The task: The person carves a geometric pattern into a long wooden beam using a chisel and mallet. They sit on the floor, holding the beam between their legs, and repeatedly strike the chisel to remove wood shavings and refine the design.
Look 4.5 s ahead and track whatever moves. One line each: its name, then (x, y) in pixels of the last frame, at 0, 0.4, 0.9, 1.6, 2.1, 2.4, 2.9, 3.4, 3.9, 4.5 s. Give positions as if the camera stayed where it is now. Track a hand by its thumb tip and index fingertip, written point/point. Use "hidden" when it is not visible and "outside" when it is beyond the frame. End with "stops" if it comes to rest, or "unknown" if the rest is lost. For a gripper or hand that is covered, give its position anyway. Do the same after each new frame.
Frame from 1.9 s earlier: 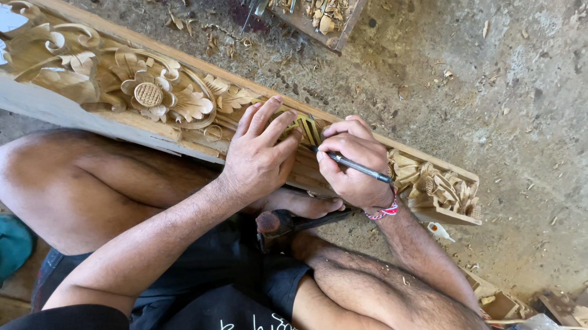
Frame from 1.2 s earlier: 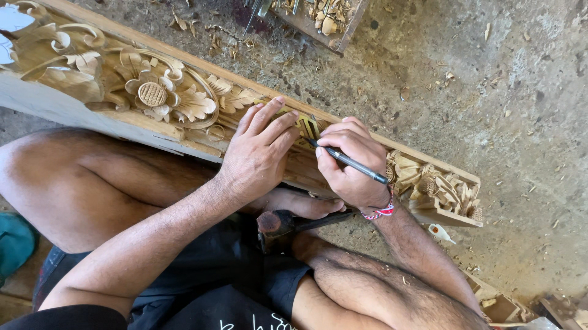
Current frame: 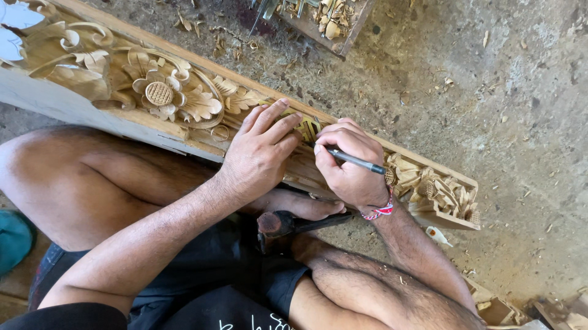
left hand: (292, 139)/(299, 136) (285, 137)/(306, 119) (285, 137)/(305, 119) (284, 138)/(305, 119) (288, 137)/(306, 120) (290, 137)/(305, 120) (289, 137)/(305, 121) (286, 136)/(304, 120) (287, 138)/(305, 119) (290, 137)/(297, 135)
right hand: (316, 143)/(317, 144) (315, 141)/(316, 141) (309, 143)/(311, 142) (311, 144)/(313, 145) (314, 145)/(317, 147) (313, 145)/(315, 146) (317, 144)/(317, 146) (309, 146)/(311, 146) (320, 136)/(320, 137) (322, 134)/(322, 134)

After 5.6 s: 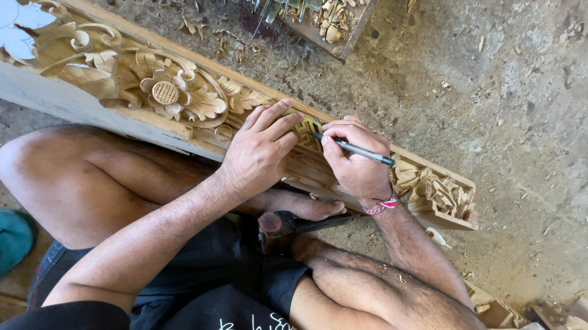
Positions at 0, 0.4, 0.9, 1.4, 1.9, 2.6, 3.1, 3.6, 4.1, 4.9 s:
gray and black pen: (355, 149) (348, 148) (343, 150) (383, 132) (353, 144) (350, 143) (341, 150) (340, 150) (345, 141) (331, 140)
right hand: (324, 135)/(324, 137) (320, 131)/(319, 130) (314, 131)/(315, 133) (358, 117)/(357, 111) (338, 130)/(333, 118) (318, 132)/(320, 128) (310, 134)/(312, 134) (311, 134)/(311, 133) (320, 128)/(319, 124) (305, 126)/(306, 124)

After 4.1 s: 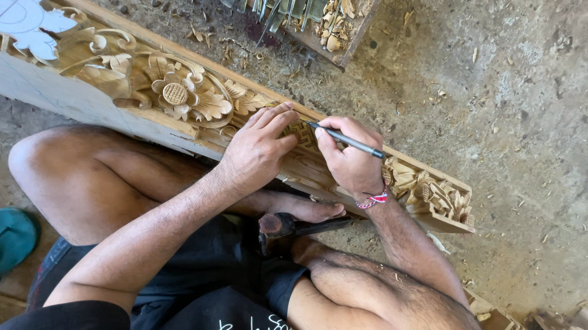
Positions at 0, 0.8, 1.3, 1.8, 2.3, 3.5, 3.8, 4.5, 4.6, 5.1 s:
gray and black pen: (346, 140) (333, 139) (329, 138) (335, 134) (359, 136) (342, 144) (352, 162) (336, 151) (333, 152) (331, 155)
left hand: (289, 138)/(294, 141) (289, 138)/(294, 143) (290, 140)/(293, 144) (289, 137)/(293, 143) (289, 136)/(295, 141) (285, 137)/(293, 142) (287, 132)/(301, 121) stops
right hand: (322, 127)/(321, 124) (308, 125)/(309, 124) (305, 128)/(304, 126) (308, 124)/(307, 124) (337, 124)/(334, 117) (316, 130)/(315, 128) (321, 139)/(318, 138) (311, 137)/(311, 133) (306, 138)/(307, 135) (303, 141)/(303, 140)

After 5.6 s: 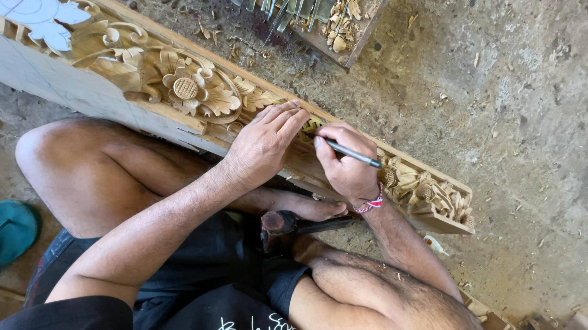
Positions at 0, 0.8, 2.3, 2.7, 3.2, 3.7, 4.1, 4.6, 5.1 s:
gray and black pen: (345, 150) (345, 144) (336, 150) (337, 150) (345, 132) (341, 131) (344, 136) (328, 127) (329, 124)
left hand: (294, 129)/(308, 115) (293, 131)/(307, 120) (285, 130)/(304, 96) (282, 132)/(304, 95) (281, 131)/(303, 91) (285, 131)/(305, 93) (283, 129)/(305, 91) (286, 131)/(308, 96) (287, 156)/(288, 133)
right hand: (319, 135)/(316, 133) (320, 129)/(319, 129) (305, 133)/(306, 131) (306, 132)/(306, 132) (317, 119)/(316, 119) (312, 118)/(310, 120) (313, 122)/(310, 120) (302, 135)/(319, 107) (301, 135)/(319, 102)

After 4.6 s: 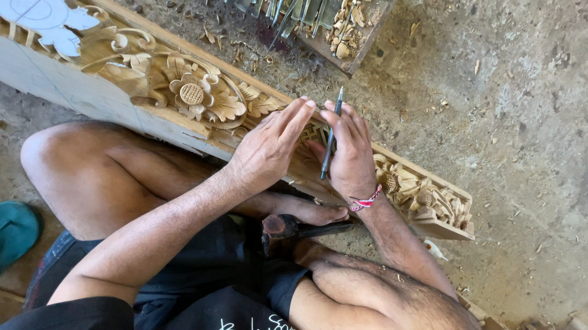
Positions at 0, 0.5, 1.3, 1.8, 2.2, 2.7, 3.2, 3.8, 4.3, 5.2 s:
gray and black pen: (333, 133) (334, 130) (348, 148) (326, 142) (324, 144) (329, 150) (332, 156) (342, 143) (332, 142) (342, 138)
left hand: (290, 137)/(313, 103) (291, 161)/(293, 139) (292, 162)/(299, 138) (291, 164)/(294, 133) stops
right hand: (307, 140)/(324, 114) (305, 141)/(323, 109) (324, 142)/(319, 120) (307, 131)/(305, 124) (306, 133)/(303, 126) (308, 134)/(303, 132) (313, 141)/(307, 142) (320, 132)/(314, 128) (311, 129)/(307, 125) (321, 125)/(316, 123)

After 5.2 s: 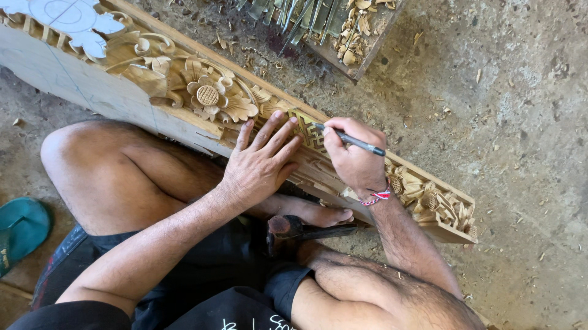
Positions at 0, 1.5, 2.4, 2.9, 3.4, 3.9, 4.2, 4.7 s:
gray and black pen: (349, 139) (340, 149) (326, 138) (331, 145) (339, 150) (323, 145) (321, 148) (328, 150)
right hand: (330, 127)/(325, 125) (317, 136)/(314, 140) (308, 127)/(305, 119) (312, 132)/(307, 130) (317, 135)/(313, 134) (303, 132)/(299, 126) (301, 131)/(296, 128) (306, 136)/(303, 135)

